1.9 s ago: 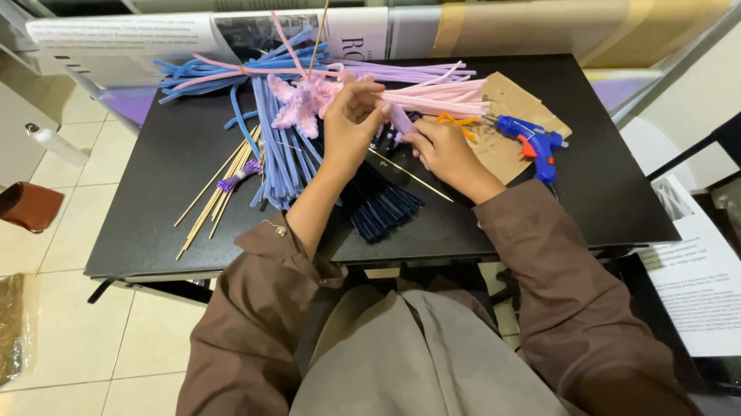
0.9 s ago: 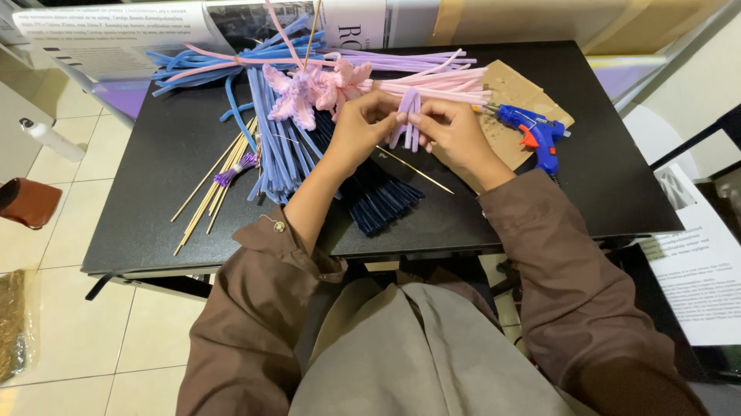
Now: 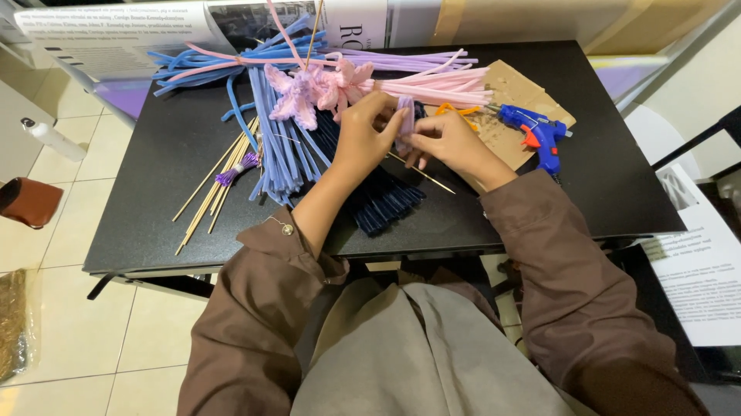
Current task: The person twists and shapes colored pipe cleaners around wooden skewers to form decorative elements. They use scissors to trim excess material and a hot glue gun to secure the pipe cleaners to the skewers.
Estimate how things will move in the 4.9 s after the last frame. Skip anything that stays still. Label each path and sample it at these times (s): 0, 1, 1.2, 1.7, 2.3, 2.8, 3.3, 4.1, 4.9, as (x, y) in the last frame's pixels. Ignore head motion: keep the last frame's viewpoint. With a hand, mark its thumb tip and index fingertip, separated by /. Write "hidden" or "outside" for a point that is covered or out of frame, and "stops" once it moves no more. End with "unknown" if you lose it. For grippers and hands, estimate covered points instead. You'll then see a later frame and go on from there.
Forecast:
folded lavender pipe cleaner petal: (405, 119) (402, 111) (406, 106) (415, 96) (398, 100) (401, 115) (404, 119) stops
left hand: (408, 110)/(404, 107) (404, 105)/(396, 79) (404, 108)/(392, 78) (398, 108)/(400, 95) (380, 96)/(379, 90) (397, 104)/(394, 95) (407, 116)/(404, 106) stops
right hand: (402, 137)/(403, 144) (410, 123)/(408, 127) (419, 105)/(413, 113) (435, 92)/(429, 103) (419, 102)/(415, 92) (410, 125)/(408, 122) (408, 118)/(408, 107) (412, 114)/(413, 108) (414, 115)/(419, 114)

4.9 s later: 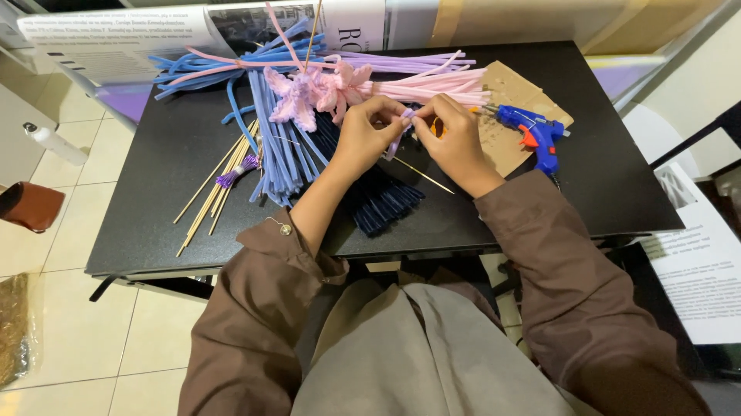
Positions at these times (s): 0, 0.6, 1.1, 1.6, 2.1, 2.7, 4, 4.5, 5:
left hand: (408, 122)/(407, 110) (405, 114)/(405, 106) (407, 113)/(404, 111) (412, 114)/(408, 112) (407, 115)/(408, 117) (403, 102)/(408, 88) (408, 117)/(410, 107) (407, 106)/(409, 93) (392, 95)/(393, 87)
right hand: (413, 117)/(418, 116) (411, 124)/(409, 114) (409, 130)/(409, 129) (403, 138)/(406, 141) (409, 142)/(416, 150) (406, 129)/(407, 132) (407, 128)/(419, 149) (412, 123)/(409, 137) (402, 139)/(401, 151)

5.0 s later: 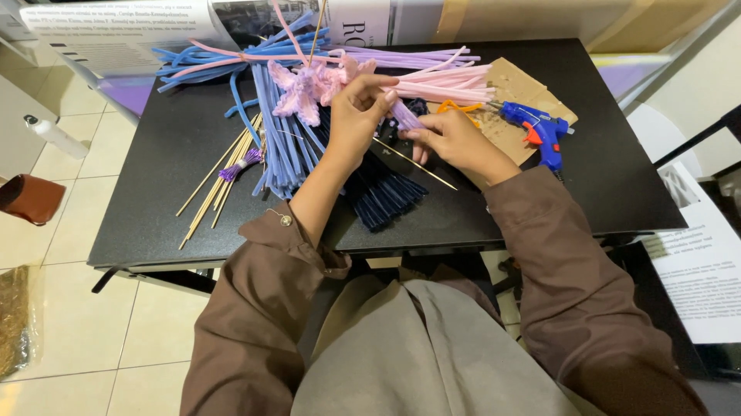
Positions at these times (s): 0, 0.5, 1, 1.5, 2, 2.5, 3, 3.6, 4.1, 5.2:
folded lavender pipe cleaner petal: (404, 114) (409, 106) (401, 114) (399, 110) (401, 98) (404, 99) (407, 95) (400, 104) (389, 85) (413, 100)
left hand: (396, 91)/(397, 83) (404, 98)/(406, 99) (387, 83)/(396, 88) (387, 82)/(394, 81) (404, 94)/(408, 92) (402, 93)/(407, 86) (401, 97)/(406, 94) (403, 92)/(409, 92) (389, 90)/(393, 85) (383, 105)/(403, 97)
right hand: (405, 135)/(404, 147) (410, 126)/(405, 140) (401, 139)/(400, 137) (405, 128)/(405, 130) (410, 117)/(406, 123) (414, 117)/(414, 121) (430, 100)/(433, 102) (414, 121)/(418, 116) (431, 107)/(425, 98) (429, 102)/(420, 97)

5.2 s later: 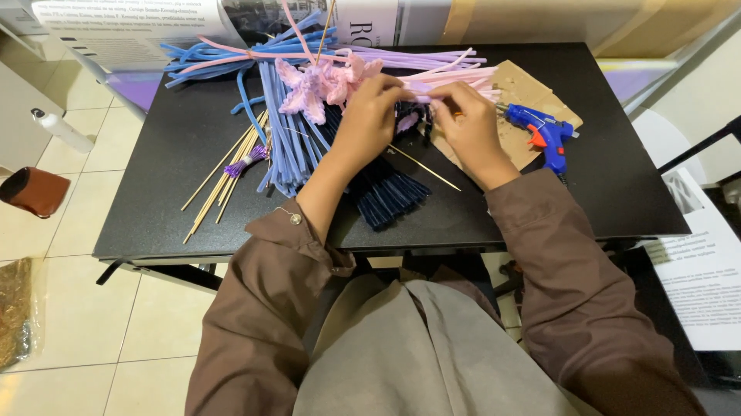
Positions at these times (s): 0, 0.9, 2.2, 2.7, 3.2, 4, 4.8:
folded lavender pipe cleaner petal: (421, 99) (432, 110) stops
wooden skewer: (423, 166) (423, 166) (423, 166) (423, 166) (423, 166) (423, 166) (395, 95)
dark navy pipe cleaner: hidden hidden (396, 152) (411, 131) (412, 190) (639, 184) (597, 196)
left hand: (390, 104)/(411, 98) (372, 165)/(370, 152) (386, 138)/(385, 131) (387, 172)/(383, 161) (383, 171)/(376, 154) (430, 157)/(432, 154) (447, 105)/(455, 107)
right hand: (437, 102)/(428, 98) (405, 182)/(404, 167) (394, 154)/(386, 100) (404, 134)/(396, 135) (432, 203)/(429, 210) outside/(724, 137) (605, 139)/(559, 143)

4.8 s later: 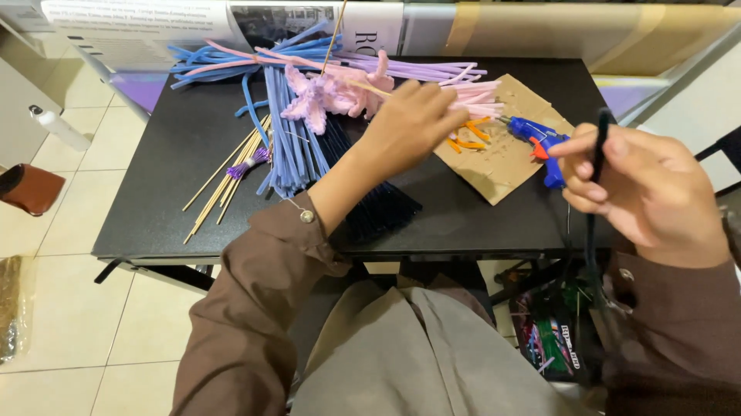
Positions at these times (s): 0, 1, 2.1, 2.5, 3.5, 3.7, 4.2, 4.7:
wooden skewer: (399, 101) (376, 84) (422, 97) (413, 90) (433, 79) (428, 75) (419, 78) (420, 83)
dark navy pipe cleaner: (594, 202) (428, 100) (469, 161) (477, 157) (459, 115) (457, 116) (455, 119) (440, 106)
left hand: (449, 112)/(457, 114) (378, 56)/(373, 18) (435, 102)/(437, 65) (421, 81)/(431, 49) (424, 95)/(438, 85) (424, 92)/(434, 86) (426, 93)/(435, 94) (427, 102)/(424, 113)
right hand: (603, 148)/(558, 150) (416, 88)/(411, 93) (431, 86)/(424, 94) (459, 60)/(457, 42) (435, 94)/(447, 84) (434, 95)/(440, 84) (433, 92)/(432, 83) (435, 102)/(438, 101)

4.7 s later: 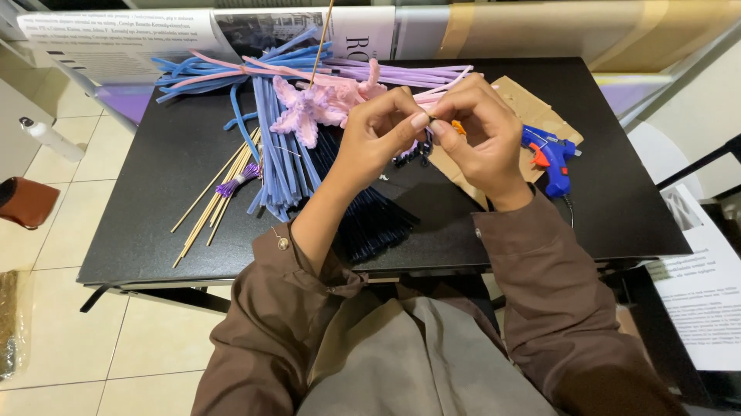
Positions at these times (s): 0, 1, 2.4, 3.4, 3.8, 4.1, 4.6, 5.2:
wooden skewer: (415, 133) (420, 128) (398, 136) (477, 74) stops
dark navy pipe cleaner: (438, 121) (441, 114) (463, 124) (490, 98) (491, 84) (500, 98) stops
left hand: (424, 118)/(420, 128) (432, 120)/(439, 109) (425, 110)/(438, 98) (478, 85)/(461, 91) (478, 69)/(474, 73) (485, 65)/(476, 76) stops
right hand: (432, 117)/(435, 116) (443, 112)/(447, 105) (441, 104)/(443, 96) (474, 91)/(479, 89) (479, 79)/(491, 61) (485, 75)/(490, 65) (480, 78)/(490, 65) (486, 80)/(492, 64)

